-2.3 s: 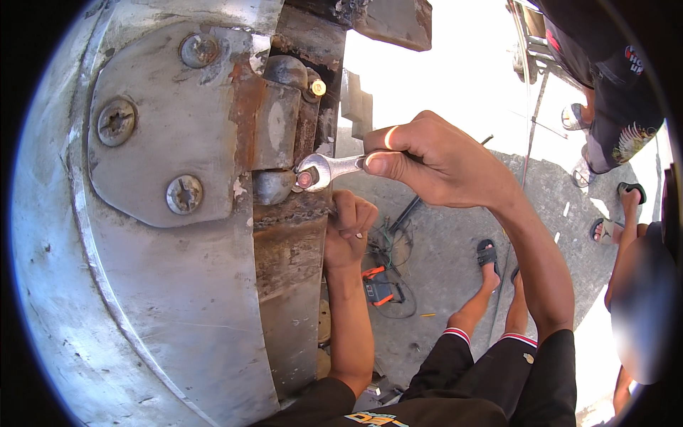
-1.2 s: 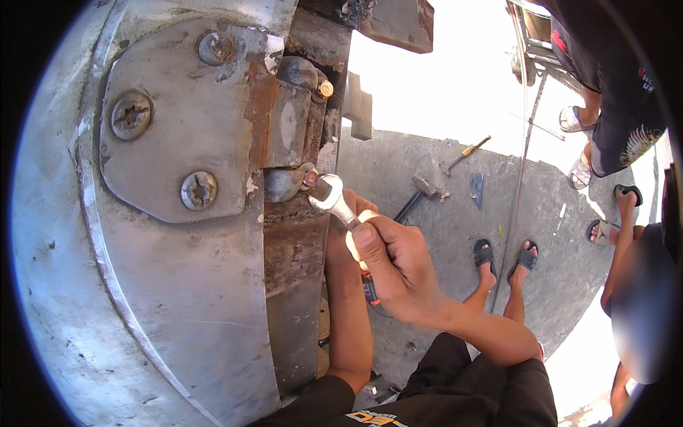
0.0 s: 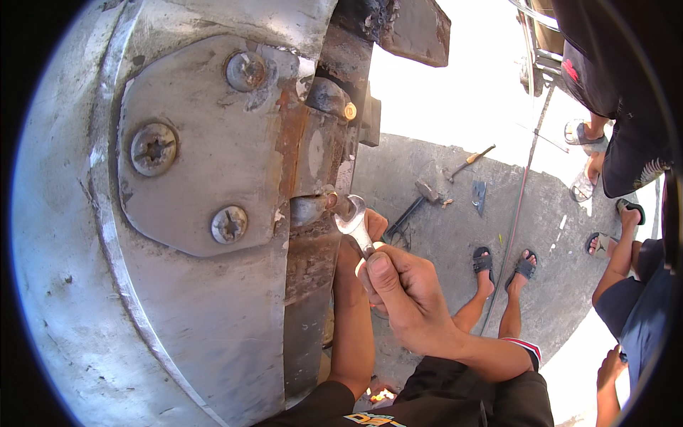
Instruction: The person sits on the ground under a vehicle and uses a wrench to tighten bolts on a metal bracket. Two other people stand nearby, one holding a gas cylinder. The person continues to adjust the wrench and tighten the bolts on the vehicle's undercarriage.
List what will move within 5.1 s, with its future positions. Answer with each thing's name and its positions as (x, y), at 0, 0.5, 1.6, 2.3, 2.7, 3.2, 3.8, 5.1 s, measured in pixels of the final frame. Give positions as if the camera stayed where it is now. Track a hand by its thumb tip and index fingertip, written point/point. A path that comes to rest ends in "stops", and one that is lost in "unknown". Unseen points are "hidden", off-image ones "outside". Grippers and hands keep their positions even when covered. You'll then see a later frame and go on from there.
large silver open-end wrench: (359, 232) (351, 195) (367, 190) (351, 195) (350, 202) (343, 222) (359, 196) (360, 205)
copper-coloured hex bolt: (331, 201) (322, 197) (327, 191) (318, 190) (319, 184) (315, 210) (322, 199) (324, 204)
left hand: (359, 229)/(350, 240) (326, 226)/(354, 237) (321, 218)/(360, 211) (318, 228)/(351, 231) (328, 221)/(357, 224) (338, 225)/(345, 246) (325, 222)/(361, 227) (320, 228)/(351, 224)
right hand: (377, 256)/(368, 286) (377, 194)/(396, 210) (390, 200)/(385, 223) (376, 208)/(385, 218) (373, 217)/(378, 241) (366, 240)/(370, 258) (389, 200)/(408, 212) (379, 213)/(386, 227)

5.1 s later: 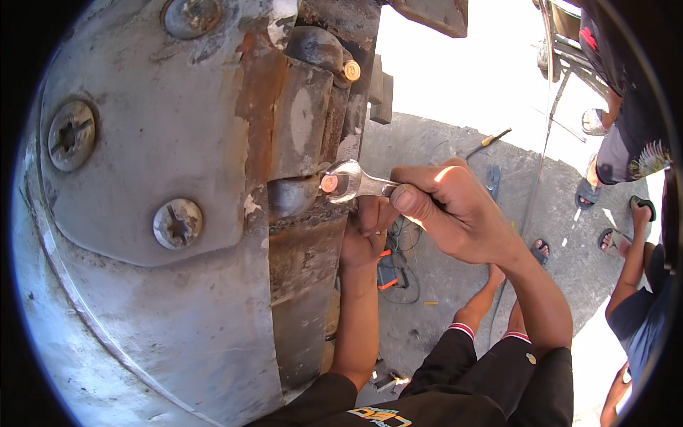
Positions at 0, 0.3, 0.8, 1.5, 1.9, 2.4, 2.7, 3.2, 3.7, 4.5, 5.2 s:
large silver open-end wrench: (369, 186) (359, 166) (342, 215) (357, 174) (350, 226) (369, 174) (367, 150) (352, 222) (355, 164) (370, 206) (346, 167)
copper-coloured hex bolt: (329, 184) (326, 169) (320, 173) (323, 167) (322, 183) (331, 170) (326, 163) (332, 162) (319, 168) (321, 174) (311, 173)
left hand: (325, 209)/(360, 205) (325, 203)/(368, 202) (342, 231)/(358, 216) (325, 198)/(362, 210) (340, 232)/(360, 231) (327, 203)/(368, 202) (329, 204)/(368, 219) (343, 201)/(372, 202) (325, 203)/(362, 216) (348, 204)/(362, 219) (321, 206)/(359, 209)
right hand: (391, 195)/(399, 210) (385, 174)/(396, 197) (353, 250)/(336, 290) (380, 186)/(380, 203) (358, 260)/(355, 293) (385, 187)/(391, 206) (394, 160)/(436, 155) (382, 225)/(414, 223) (385, 164)/(426, 176) (385, 234)/(384, 262) (373, 174)/(400, 189)

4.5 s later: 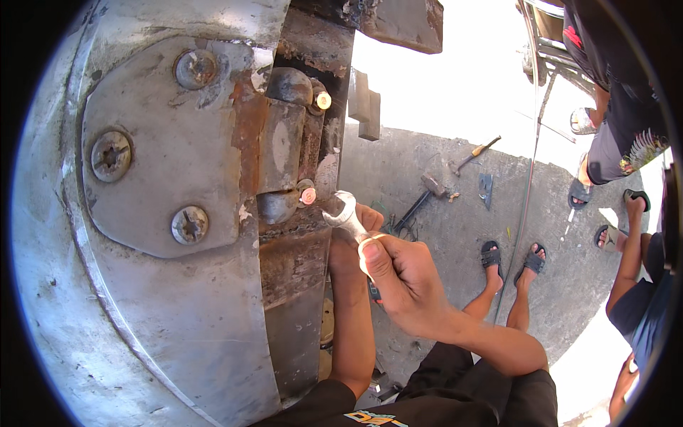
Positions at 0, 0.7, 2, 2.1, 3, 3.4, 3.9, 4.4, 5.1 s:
large silver open-end wrench: (351, 222) (328, 188) (338, 194) (337, 190) (310, 222) (341, 211) (327, 191) (349, 227) (328, 199)
left hand: (332, 222)/(347, 236) (307, 224)/(342, 225) (312, 221)/(347, 212) (316, 221)/(348, 215) (317, 227)/(342, 238) (335, 222)/(347, 231) (308, 209)/(340, 231) (343, 234)/(338, 244) (315, 212)/(342, 226)
right hand: (365, 247)/(367, 274) (351, 193)/(379, 206) (362, 198)/(371, 213) (361, 187)/(397, 193) (322, 254)/(315, 297) (355, 234)/(363, 269) (349, 200)/(360, 232) (357, 257)/(352, 298) (347, 215)/(353, 231)

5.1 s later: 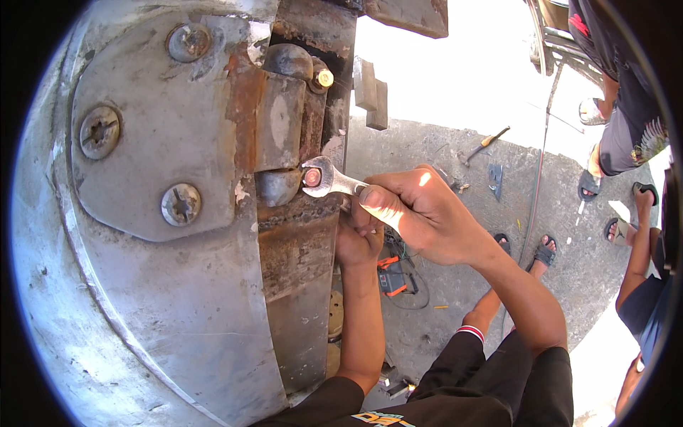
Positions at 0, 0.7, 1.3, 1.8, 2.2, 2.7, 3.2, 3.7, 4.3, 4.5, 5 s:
large silver open-end wrench: (339, 183) (376, 187) (485, 214) (485, 211) (496, 205) (494, 200) (504, 209) (532, 234) (547, 259) (521, 242) (453, 131)
slim silver wrench: (346, 205) hidden hidden (368, 156) (376, 122) (379, 123) (377, 125) (398, 119) (410, 106) (409, 115) (386, 126)
left hand: (326, 197)/(354, 211) (324, 210)/(352, 222) (314, 217)/(340, 226) (329, 152)/(345, 113) (313, 121)/(327, 111) (315, 116)/(322, 90) (302, 116)/(308, 91) (353, 115)/(361, 97) (376, 99)/(374, 83) (367, 110)/(365, 91) (364, 114)/(360, 92)
right hand: (360, 198)/(366, 215) (392, 200)/(394, 228) (487, 228)/(486, 255) (488, 226)/(484, 247) (499, 220)/(496, 243) (499, 216)/(497, 238) (509, 225)/(505, 246) (535, 255)/(529, 271) (544, 280)/(534, 297) (523, 262)/(520, 281) (479, 141)/(469, 128)

